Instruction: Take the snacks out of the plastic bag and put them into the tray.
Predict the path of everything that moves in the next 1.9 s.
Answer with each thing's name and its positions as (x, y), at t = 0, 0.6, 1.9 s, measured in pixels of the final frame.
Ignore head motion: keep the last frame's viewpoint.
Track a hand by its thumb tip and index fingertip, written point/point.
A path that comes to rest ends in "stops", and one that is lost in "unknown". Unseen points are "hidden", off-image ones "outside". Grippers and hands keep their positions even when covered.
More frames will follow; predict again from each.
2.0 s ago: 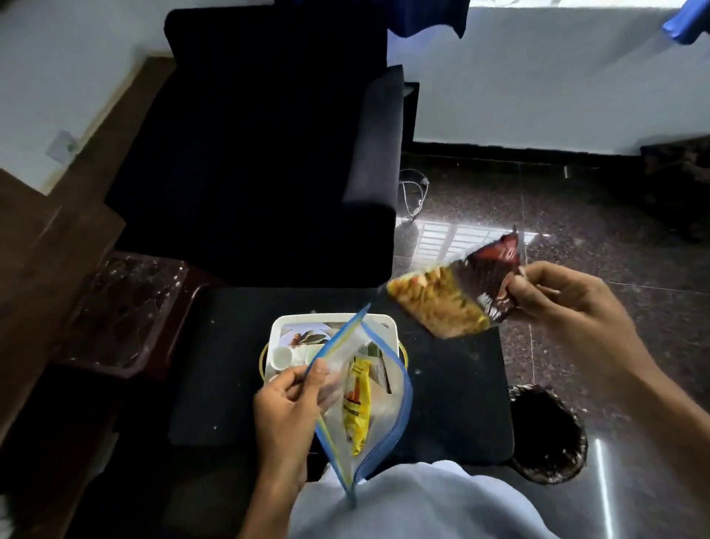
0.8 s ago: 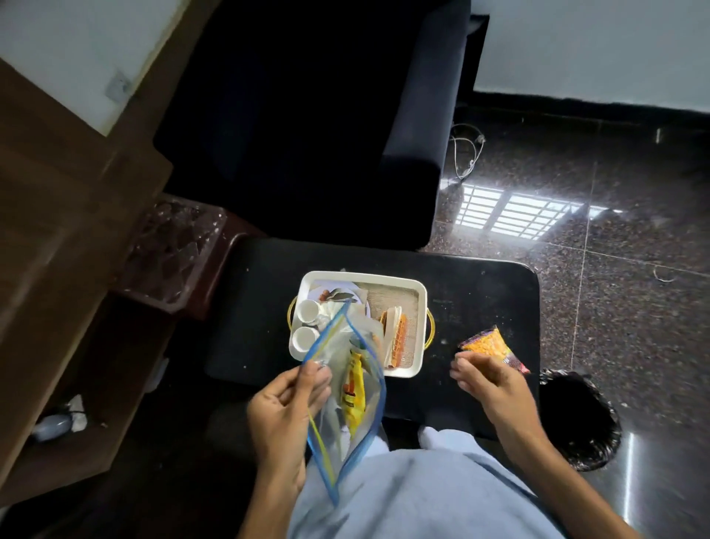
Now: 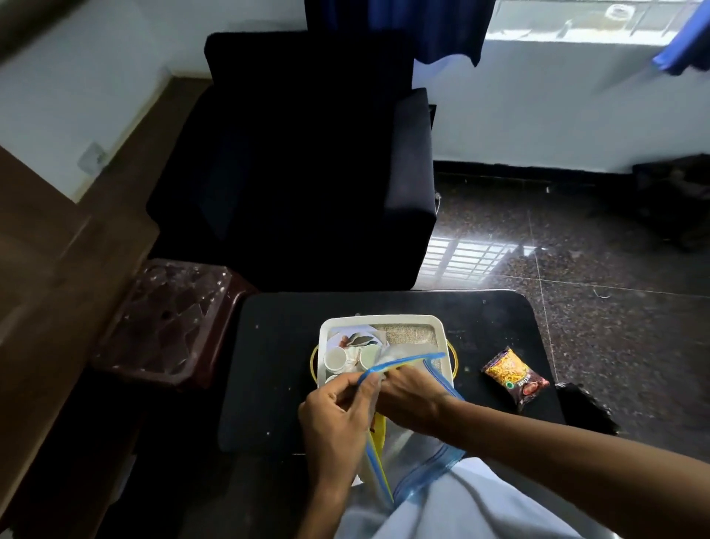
clear zip bag with blue seal: (408, 439) (406, 448) (464, 419)
yellow Zoff soya chunks packet: (378, 431) (404, 427) (504, 357)
left hand: (376, 375)/(377, 376) (398, 380)/(394, 383) (425, 392)/(425, 394)
right hand: (382, 387)/(379, 387) (450, 358)/(433, 351) (532, 362)/(538, 362)

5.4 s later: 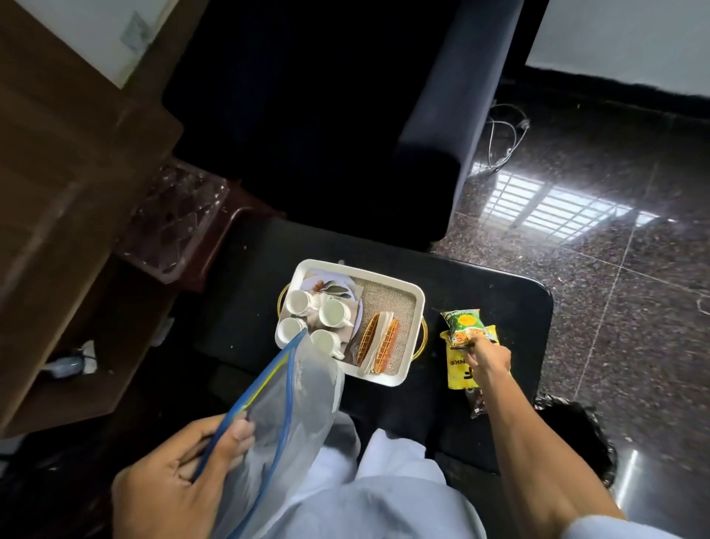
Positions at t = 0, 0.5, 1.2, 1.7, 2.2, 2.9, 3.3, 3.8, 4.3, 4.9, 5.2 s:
clear zip bag with blue seal: (280, 433) (245, 444) (282, 407) (305, 476) outside (574, 514) (584, 477) (574, 445) (561, 433) (548, 432) (537, 427)
left hand: (247, 428)/(246, 412) (197, 416)/(221, 398) (200, 407)/(215, 387) (297, 515)/(306, 419) outside/(458, 514) (576, 528)/(574, 498) (584, 479)/(580, 468) (569, 443)/(565, 429) (565, 438)/(544, 417) (561, 476)/(561, 471) (554, 479)/(559, 470)

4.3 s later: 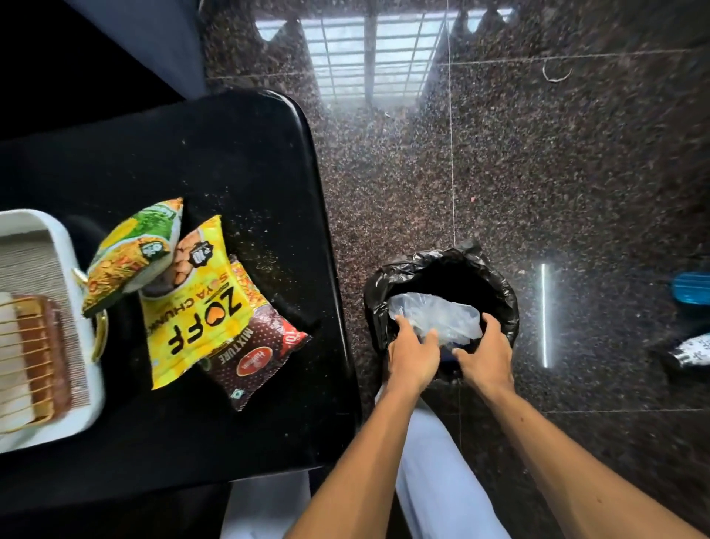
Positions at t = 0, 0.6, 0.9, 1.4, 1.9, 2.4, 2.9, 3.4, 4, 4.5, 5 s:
clear zip bag with blue seal: (435, 319) (415, 328) (411, 322) (411, 329) (412, 338) stops
yellow Zoff soya chunks packet: (194, 302) (194, 302) (194, 302) (194, 302) (194, 302) (194, 302) (194, 302) (194, 302) (194, 302) (186, 302) (206, 288)
green snack packet: (133, 253) (133, 253) (133, 253) (133, 253) (124, 241) (13, 214) outside outside outside outside outside
left hand: (433, 330)/(404, 311) (401, 441)/(412, 416) (408, 433)/(414, 409) (6, 379)/outside (50, 273)/(85, 241) outside outside outside outside (44, 336)/(79, 287) (108, 316)/(138, 284)
right hand: (455, 352)/(484, 318) (426, 350)/(434, 322) (412, 345)/(427, 336) (260, 299)/(268, 289) (66, 248)/(146, 233) outside outside outside outside (158, 342)/(204, 322) (161, 324)/(222, 305)

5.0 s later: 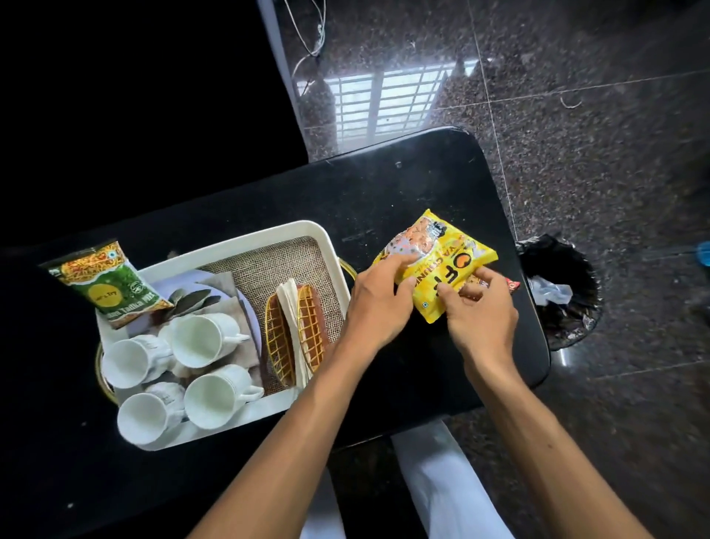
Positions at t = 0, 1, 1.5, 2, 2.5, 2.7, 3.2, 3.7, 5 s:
maroon mixture snack packet: (479, 288) (479, 288) (479, 288) (479, 288) (464, 286) (469, 287) (456, 273) (345, 224) (294, 234)
yellow Zoff soya chunks packet: (437, 261) (182, 227) (205, 251) (199, 254) stops
left hand: (409, 276)/(415, 256) (151, 256)/(139, 237) (172, 286)/(172, 273) (175, 279)/(157, 259) (425, 285)/(422, 260) (442, 291)/(434, 270) (427, 283)/(408, 249) (315, 241)/(304, 217) (257, 249)/(252, 235)
right hand: (438, 280)/(469, 265) (195, 264)/(213, 231) (219, 266)/(235, 252) (249, 252)/(269, 230) (474, 292)/(481, 277) (485, 294)/(511, 268) (456, 278)/(483, 223) (327, 241)/(364, 150) (287, 231)/(312, 213)

